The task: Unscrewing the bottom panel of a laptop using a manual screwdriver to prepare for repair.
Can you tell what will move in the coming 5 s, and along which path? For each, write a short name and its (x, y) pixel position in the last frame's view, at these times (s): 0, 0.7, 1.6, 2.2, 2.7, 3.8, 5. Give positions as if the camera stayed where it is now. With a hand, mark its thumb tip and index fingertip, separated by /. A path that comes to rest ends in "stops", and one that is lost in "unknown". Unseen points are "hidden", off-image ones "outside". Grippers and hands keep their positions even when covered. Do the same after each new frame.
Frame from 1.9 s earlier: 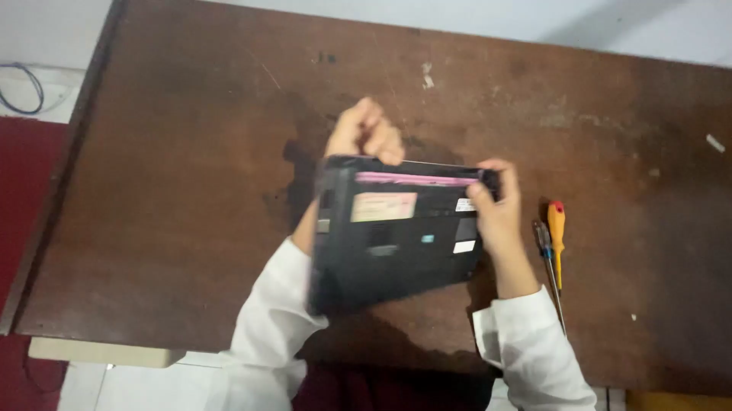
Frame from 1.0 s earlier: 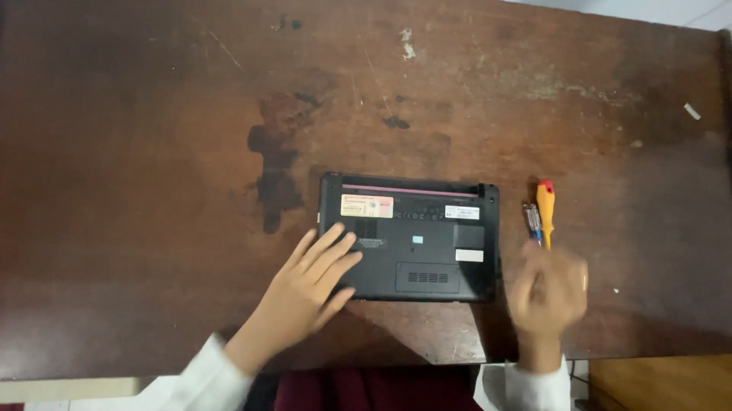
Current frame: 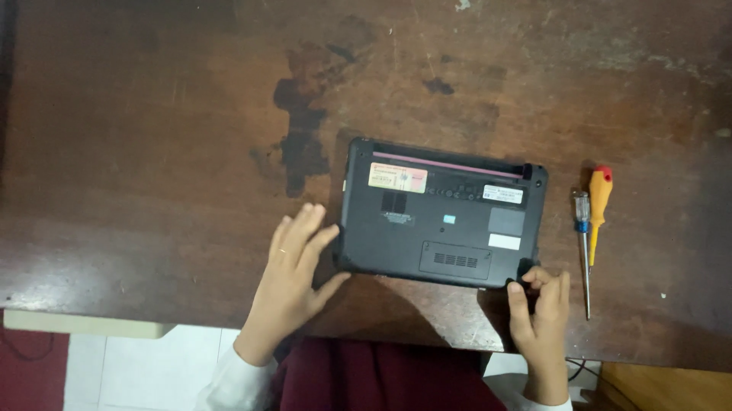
small black laptop: (441, 216) (441, 216) (491, 113) (490, 103) stops
left hand: (346, 270)/(336, 229) (349, 270)/(333, 230) (374, 158)/(373, 133) (400, 292)/(397, 239) (421, 219)/(434, 197) (428, 209)/(426, 204) (335, 148)/(341, 163)
right hand: (517, 288)/(526, 283) (516, 288)/(522, 288) (561, 218)/(562, 222) (461, 242)/(451, 236) (432, 210)/(427, 209) (497, 183)/(495, 180) (582, 209)/(609, 170)

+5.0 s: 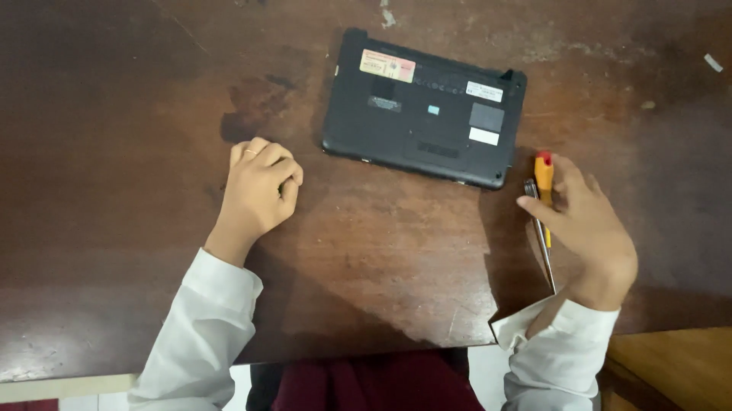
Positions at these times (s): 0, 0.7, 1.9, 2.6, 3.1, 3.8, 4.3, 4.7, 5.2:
small black laptop: (424, 110) (424, 110) (396, 241) (389, 242) (389, 242) (389, 242) (389, 242) (389, 242) (406, 201)
yellow screwdriver with red cap: (544, 186) (534, 191) (610, 243) (636, 250) (625, 254) (560, 265) (533, 300) (511, 287) (527, 261)
left hand: (283, 175)/(292, 188) (322, 160)/(306, 119) (309, 340)/(321, 317) (310, 338)/(303, 328) (305, 320)/(305, 313) (311, 313)/(309, 302) (311, 310)/(308, 301) (311, 311)/(308, 300) (363, 283)/(323, 246)
right hand: (525, 198)/(546, 158) (521, 191)/(547, 147) (403, 321)/(407, 270) (668, 222)/(720, 222) (677, 232)/(707, 206) (562, 266)/(626, 281) (516, 297)/(570, 321) (502, 276)/(548, 278) (513, 264)/(555, 246)

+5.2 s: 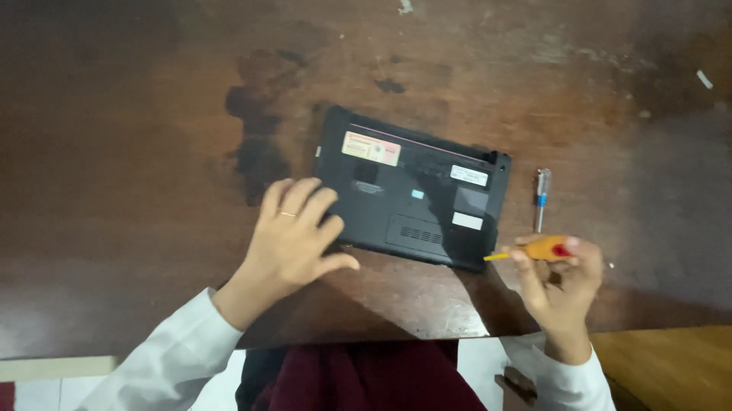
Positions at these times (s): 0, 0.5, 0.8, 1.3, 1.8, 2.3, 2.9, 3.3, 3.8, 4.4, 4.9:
small black laptop: (409, 190) (413, 187) (411, 188) (384, 165) stops
yellow screwdriver with red cap: (538, 250) (548, 254) (513, 237) (515, 201) (518, 196) (503, 211) (514, 233) (524, 220) (546, 208) (542, 192) (541, 198)
left hand: (367, 268)/(328, 228) (447, 268)/(476, 205) (455, 263)/(474, 195) (338, 95)/(340, 80) (272, 84)/(264, 83) (213, 139)/(224, 141) (469, 163)/(460, 104) (468, 167)/(465, 105) (473, 169)/(469, 107) stops
right hand: (515, 256)/(560, 239) (539, 249)/(591, 258) (511, 223)/(550, 234) (495, 195)/(533, 200) (491, 189)/(529, 199) (505, 211)/(525, 206) (495, 229)/(501, 237) (496, 234)/(515, 241) (523, 229)/(556, 221) (555, 248)/(573, 193) (542, 226)/(573, 200)

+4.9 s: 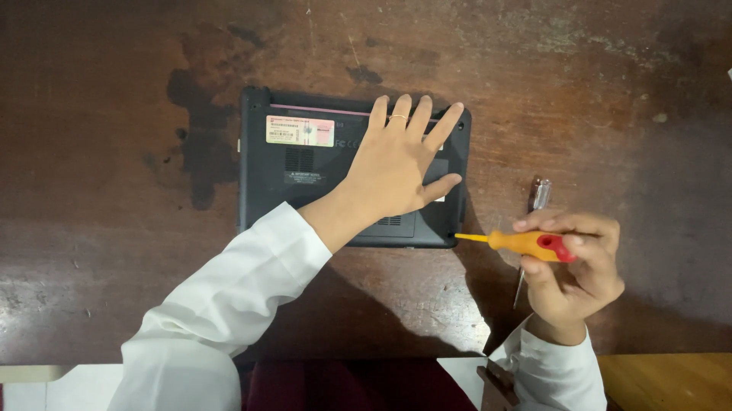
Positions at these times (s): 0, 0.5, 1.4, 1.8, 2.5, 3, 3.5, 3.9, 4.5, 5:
left hand: (459, 178)/(459, 105) (460, 178)/(459, 105) (455, 226)/(458, 107) stops
right hand: (527, 258)/(565, 235) (541, 253)/(581, 242) (556, 275)/(550, 256) (545, 262)/(565, 240) (527, 264)/(557, 256) (562, 265)/(568, 250) (555, 295)/(565, 251) (545, 293)/(569, 252) (539, 270)/(566, 256) (552, 273)/(569, 253)

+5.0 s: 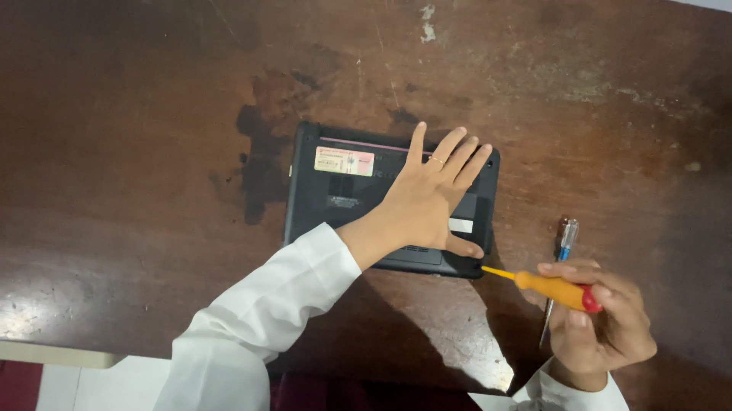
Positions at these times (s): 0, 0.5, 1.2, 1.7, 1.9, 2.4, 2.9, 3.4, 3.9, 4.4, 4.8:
right hand: (580, 308)/(596, 289) (585, 319)/(578, 311) (538, 292)/(577, 295) (582, 302)/(596, 286) (572, 319)/(593, 281) (587, 308)/(600, 282) (572, 309)/(586, 284) (543, 283)/(591, 283) (534, 291)/(573, 280) (552, 304)/(572, 297) (569, 312)/(585, 319)

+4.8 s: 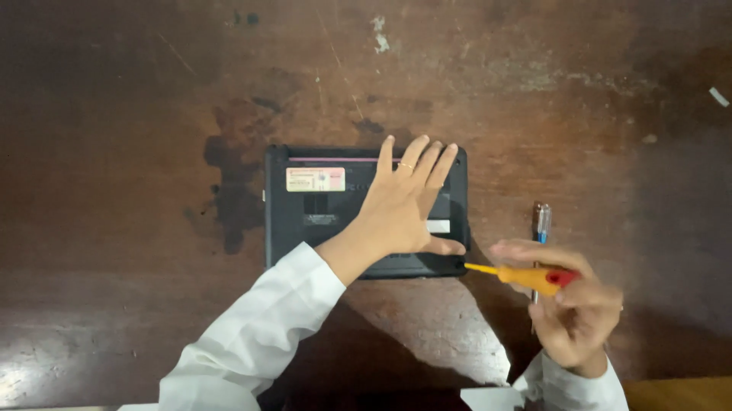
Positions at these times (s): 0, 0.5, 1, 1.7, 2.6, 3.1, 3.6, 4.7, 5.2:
yellow screwdriver with red cap: (527, 276) (522, 285) (542, 281) (577, 260) (559, 204) hidden hidden (542, 201) (547, 198)
left hand: (464, 252)/(452, 147) (467, 253)/(454, 148) (452, 243)/(479, 209) (464, 234)/(468, 233) (166, 199)/(169, 203) (186, 206)/(175, 208) (173, 200)/(163, 211) (119, 205)/(118, 209) (124, 199)/(124, 205)
right hand: (542, 298)/(557, 303) (548, 302)/(540, 310) (575, 302)/(582, 282) (603, 278)/(646, 263) (536, 195)/(542, 209) unknown

